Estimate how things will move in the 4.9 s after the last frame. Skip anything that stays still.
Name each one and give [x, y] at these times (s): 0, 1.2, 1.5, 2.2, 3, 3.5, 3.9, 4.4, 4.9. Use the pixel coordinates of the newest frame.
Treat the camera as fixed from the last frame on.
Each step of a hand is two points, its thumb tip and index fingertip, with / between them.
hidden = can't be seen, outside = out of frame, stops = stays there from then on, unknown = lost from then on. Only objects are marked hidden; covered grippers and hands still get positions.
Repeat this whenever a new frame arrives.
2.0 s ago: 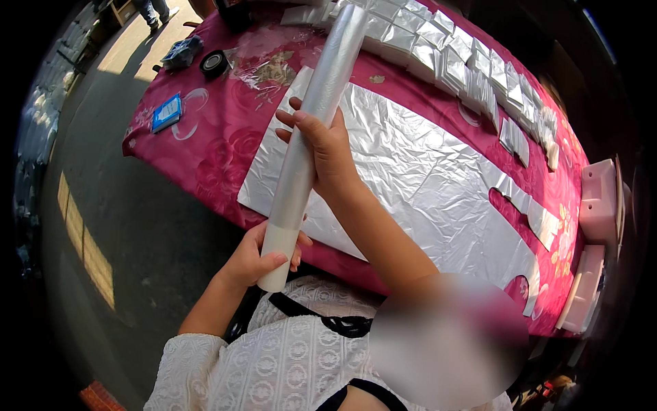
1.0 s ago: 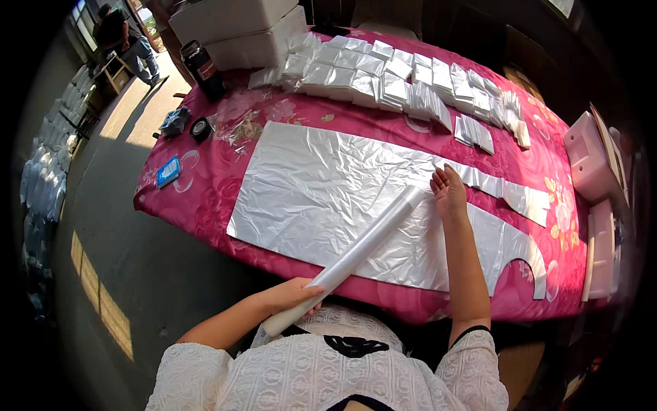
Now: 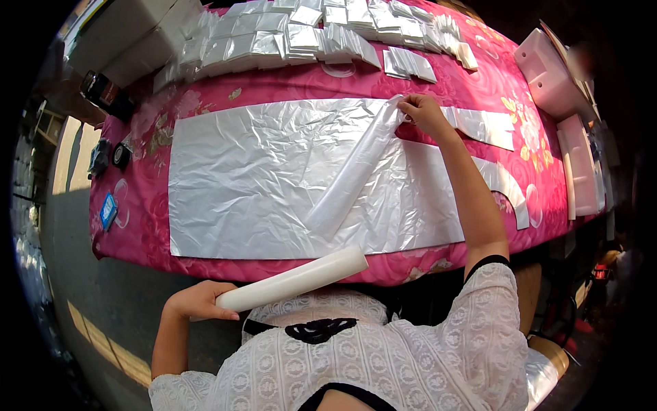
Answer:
white plastic tube: [292, 283] [351, 170] [368, 141] stops
thin white plastic apron: [355, 170] [328, 183] [323, 217] stops
clear plastic bag: [153, 141] [153, 141] [153, 141] [181, 45] [249, 137] [236, 195] [178, 206] [142, 204] [142, 204]
left hand: [240, 319]/[243, 300] [339, 288]/[339, 243] [222, 136]/[213, 117] [165, 79]/[168, 70] [198, 199]/[190, 152] [160, 219]/[157, 215] [133, 222]/[131, 214] [113, 224]/[103, 216] [122, 216]/[118, 212]
right hand: [397, 103]/[397, 109] [376, 189]/[370, 159] [392, 163]/[387, 135] [365, 157]/[375, 111] [324, 151]/[321, 107] [308, 173]/[312, 165] [199, 149]/[202, 139] [232, 175]/[227, 166] [236, 186]/[232, 177]

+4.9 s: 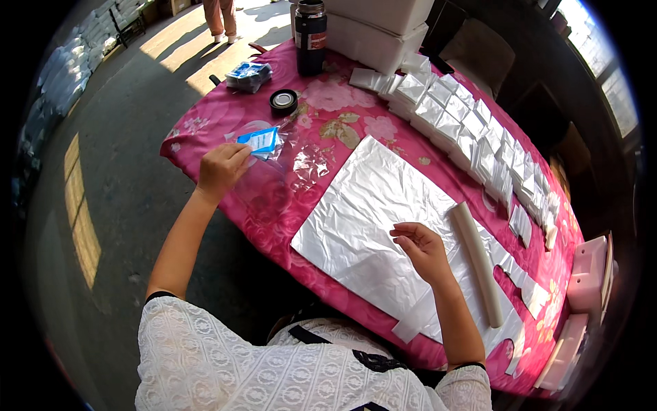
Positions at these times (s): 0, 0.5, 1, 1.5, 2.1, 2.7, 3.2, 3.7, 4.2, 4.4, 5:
white plastic tube: [479, 264] [479, 264] [479, 264] [482, 274] [464, 250] [472, 252] stops
thin white plastic apron: [421, 311] [421, 311] [421, 311] [440, 281] [435, 290] [434, 306] [438, 306] [456, 280] [454, 279] [454, 279] [444, 289]
clear plastic bag: [282, 170] [256, 156] [221, 138] [229, 132] stops
blue and white packet: [259, 142] [252, 158] [222, 134] stops
left hand: [247, 156]/[246, 149] [273, 183]/[271, 155] [271, 178]/[268, 146] [406, 341]/[431, 306] [394, 354]/[422, 323] [393, 344]/[406, 338] [404, 332]/[436, 300] [431, 304]/[449, 278] [424, 300]/[445, 278] [424, 289]/[443, 279] [422, 294]/[428, 270]
right hand: [398, 239]/[394, 228] [409, 260]/[405, 251] [457, 275]/[460, 262] [478, 295]/[491, 279] [472, 264]/[478, 246] [427, 326]/[428, 307] [434, 317]/[434, 304] [447, 288]/[440, 297] [442, 295]/[453, 277] [450, 292]/[452, 277] [445, 297]/[439, 300]

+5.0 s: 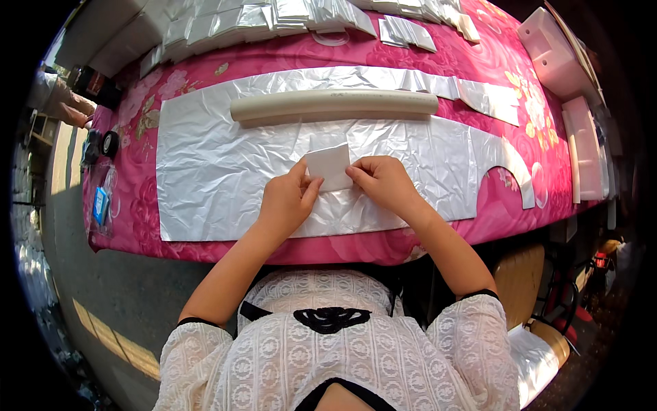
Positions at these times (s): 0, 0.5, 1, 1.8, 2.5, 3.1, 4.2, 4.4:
white plastic tube: [334, 104] [334, 104] [334, 104] [334, 104] [334, 104] [368, 173] [395, 172] [394, 172]
thin white plastic apron: [328, 169] [338, 161] [341, 165] [292, 262] [420, 39] [426, 38] stops
thin white plastic apron: [277, 162] [277, 162] [277, 162] [277, 162] [277, 162] [277, 162] [314, 162] [313, 160]
left hand: [317, 190]/[306, 159] [337, 180]/[326, 136] [353, 192]/[323, 135] [275, 270]/[275, 257] [280, 220]/[282, 196] [370, 204]/[362, 143] [229, 180]/[230, 175] [205, 169]/[202, 152]
right hand: [351, 173]/[352, 180] [349, 161]/[354, 177] [355, 181]/[363, 165] [295, 249]/[295, 242] [416, 48]/[423, 37] [411, 191]/[411, 165] [387, 258]/[408, 238] [383, 268]/[401, 264]

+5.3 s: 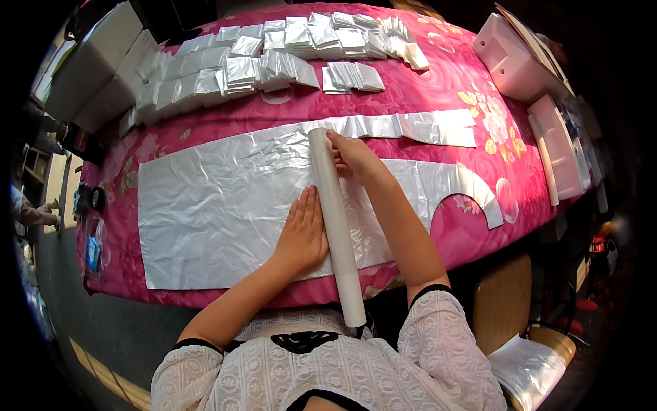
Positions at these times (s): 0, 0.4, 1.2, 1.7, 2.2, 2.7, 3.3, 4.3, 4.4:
white plastic tube: [337, 226] [337, 226] [337, 226] [337, 232] [266, 243] [181, 252] [146, 250] [235, 257] [234, 265]
thin white plastic apron: [262, 206] [266, 203] [243, 201] [242, 204] [254, 210] [179, 217] [145, 216] [243, 233] [244, 239]
left hand: [322, 231]/[316, 195] [324, 231]/[317, 196] [336, 225]/[327, 190] [281, 132]/[309, 142] [155, 182]/[183, 167] [173, 303]/[172, 289] [168, 328]/[191, 300] [222, 294]/[245, 302] [221, 300]/[246, 307]
right hand: [331, 132]/[329, 151] [459, 106]/[454, 98] [156, 272]/[150, 238] [351, 249]/[342, 216] [238, 308]/[216, 276] [193, 257]/[174, 236] [128, 216]/[138, 197] [235, 177]/[242, 173] [246, 164]/[251, 161]

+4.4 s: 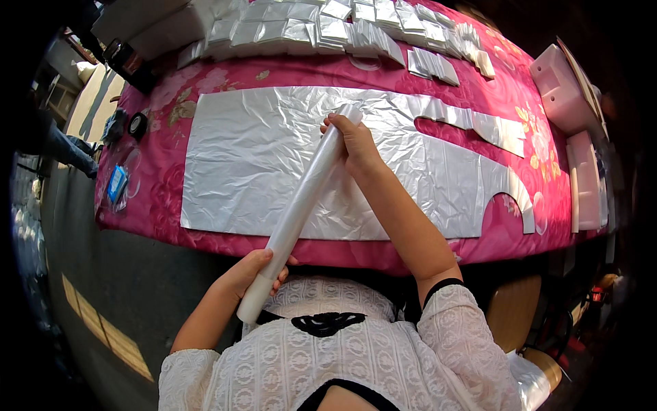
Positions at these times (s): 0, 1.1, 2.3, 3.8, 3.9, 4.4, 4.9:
white plastic tube: [298, 214] [256, 286] [337, 186] [344, 113] stops
thin white plastic apron: [309, 190] [368, 150] [337, 164] [335, 199] [335, 199] [336, 196] [338, 162]
left hand: [273, 249]/[293, 262] [225, 323]/[241, 318] [342, 272]/[339, 221] [310, 274]/[325, 262] [310, 272]/[325, 257] [323, 219]/[323, 188] [339, 219]/[334, 176]
right hand: [333, 115]/[333, 115] [411, 99]/[409, 103] [345, 192]/[334, 162] [350, 233]/[326, 214] [349, 234]/[327, 213] [351, 208]/[345, 198] [346, 182]/[353, 185]

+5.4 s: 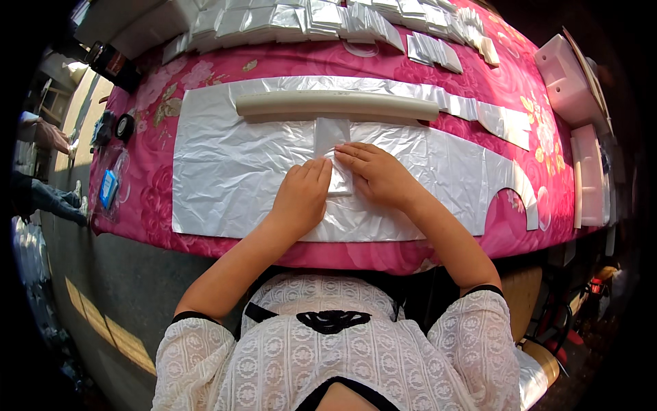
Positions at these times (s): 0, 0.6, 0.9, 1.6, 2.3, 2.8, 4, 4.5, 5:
white plastic tube: [338, 104] [338, 104] [338, 104] [338, 104] [338, 104] [338, 104] [345, 164] [386, 185] [397, 189]
thin white plastic apron: [334, 157] [331, 188] [329, 172] [339, 171] [330, 178] [287, 267] hidden hidden hidden
thin white plastic apron: [287, 159] [287, 159] [287, 159] [287, 159] [287, 159] [287, 159] [287, 159] [352, 160] [421, 194]
left hand: [321, 192]/[329, 161] [315, 219]/[320, 190] [315, 181]/[294, 151] [356, 200]/[324, 145] [291, 269]/[303, 258] [281, 276]/[282, 266] [348, 213]/[336, 154] [410, 225]/[402, 173] [416, 220]/[418, 187]
right hand: [353, 175]/[339, 155] [350, 200]/[344, 193] [343, 172]/[350, 186] [341, 170]/[351, 183] [294, 187]/[295, 148] [298, 260]/[296, 249] [383, 225]/[384, 194] [514, 190]/[516, 180] [445, 201]/[454, 199]

